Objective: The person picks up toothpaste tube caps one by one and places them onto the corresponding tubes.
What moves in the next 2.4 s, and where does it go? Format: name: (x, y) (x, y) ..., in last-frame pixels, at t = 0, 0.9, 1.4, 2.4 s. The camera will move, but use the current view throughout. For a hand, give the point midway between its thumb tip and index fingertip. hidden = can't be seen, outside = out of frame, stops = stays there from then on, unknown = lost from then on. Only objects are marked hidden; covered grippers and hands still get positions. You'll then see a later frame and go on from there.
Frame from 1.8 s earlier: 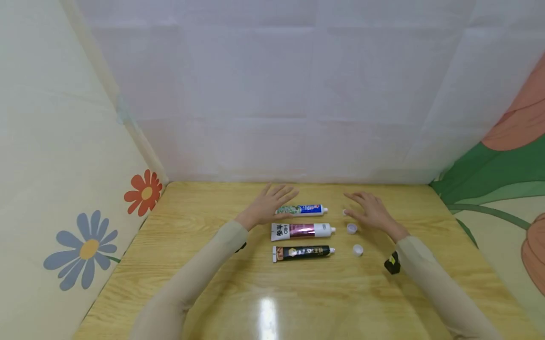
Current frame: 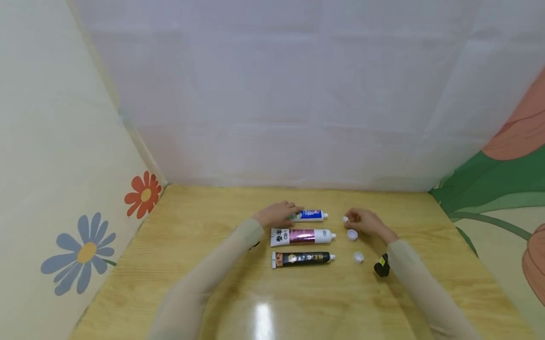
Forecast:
blue toothpaste tube: (301, 215) (299, 214) (297, 208) (296, 204)
small white cap: (346, 219) (347, 217) (347, 211) (349, 205)
left hand: (291, 217) (287, 215) (285, 210) (282, 207)
right hand: (336, 221) (337, 220) (337, 214) (338, 207)

